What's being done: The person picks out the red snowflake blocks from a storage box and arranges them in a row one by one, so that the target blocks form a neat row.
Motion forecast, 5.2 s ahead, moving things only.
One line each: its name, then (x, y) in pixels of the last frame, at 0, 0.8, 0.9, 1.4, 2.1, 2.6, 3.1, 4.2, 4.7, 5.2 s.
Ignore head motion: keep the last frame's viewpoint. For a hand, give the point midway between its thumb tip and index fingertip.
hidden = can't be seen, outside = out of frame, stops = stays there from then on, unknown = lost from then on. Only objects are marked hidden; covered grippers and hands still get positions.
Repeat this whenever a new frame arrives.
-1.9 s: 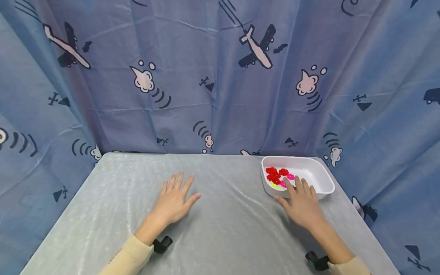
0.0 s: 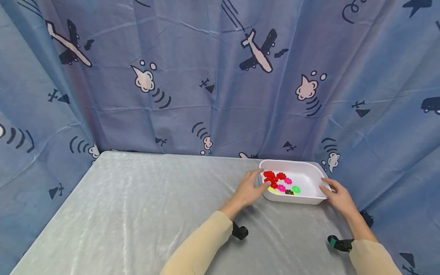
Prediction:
white plastic storage box: (295, 181) (294, 181) (294, 181) (288, 180) (272, 180) (257, 181) (241, 184) (211, 193) (200, 196) (193, 200)
left hand: (274, 175) (276, 179) (275, 178) (268, 176) (251, 176) (236, 180) (219, 183) (187, 193) (175, 196) (168, 199)
right hand: (327, 182) (329, 183) (329, 183) (323, 182) (306, 181) (293, 183) (278, 185) (250, 193) (239, 196) (235, 197)

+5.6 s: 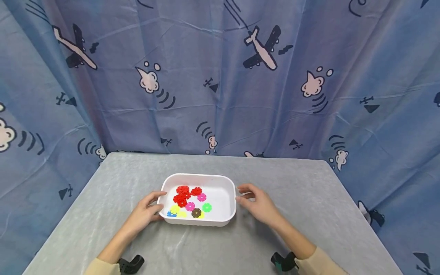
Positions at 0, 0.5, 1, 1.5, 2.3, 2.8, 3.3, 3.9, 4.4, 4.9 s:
red snowflake block: (197, 191) (197, 191) (197, 191) (197, 191) (196, 187) (196, 189) (195, 192) (197, 197) (203, 196) (225, 182)
right hand: (244, 192) (237, 184) (225, 180) (214, 179) (204, 189) (204, 192) (204, 196) (203, 199) (212, 198) (234, 184)

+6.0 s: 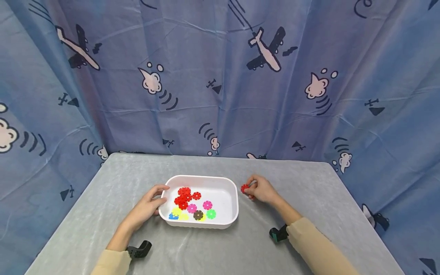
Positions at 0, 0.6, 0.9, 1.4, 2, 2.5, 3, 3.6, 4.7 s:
right hand: (253, 188) (255, 187) (254, 182) (244, 179) (225, 182) (211, 188) (205, 194) (205, 196) (206, 200)

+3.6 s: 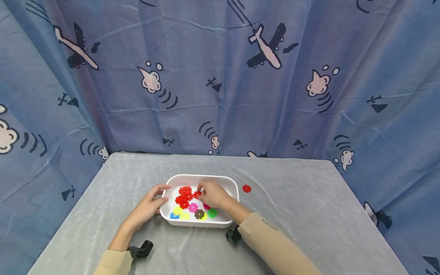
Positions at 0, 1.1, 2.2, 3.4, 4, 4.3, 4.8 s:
red snowflake block: (197, 195) (198, 199) (211, 193) (251, 182) (256, 188) stops
right hand: (206, 195) (207, 199) (220, 193) (260, 181) (264, 187) stops

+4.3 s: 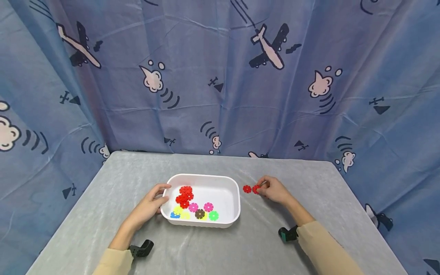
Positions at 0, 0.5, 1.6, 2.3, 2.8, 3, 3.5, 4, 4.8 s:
right hand: (265, 188) (264, 187) (244, 177) (217, 184) (203, 190) (199, 193) (195, 203) (193, 205) (192, 206)

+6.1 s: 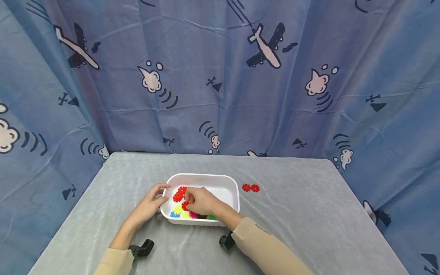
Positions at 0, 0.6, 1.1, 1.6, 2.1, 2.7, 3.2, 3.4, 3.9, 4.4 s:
red snowflake block: (186, 206) (199, 199) (221, 192) (245, 180) (260, 181) (264, 189) (264, 189) (264, 189) (264, 189) hidden
right hand: (194, 205) (209, 198) (232, 190) (255, 179) (269, 179) (273, 186) (273, 185) (272, 182) (261, 174) (244, 173)

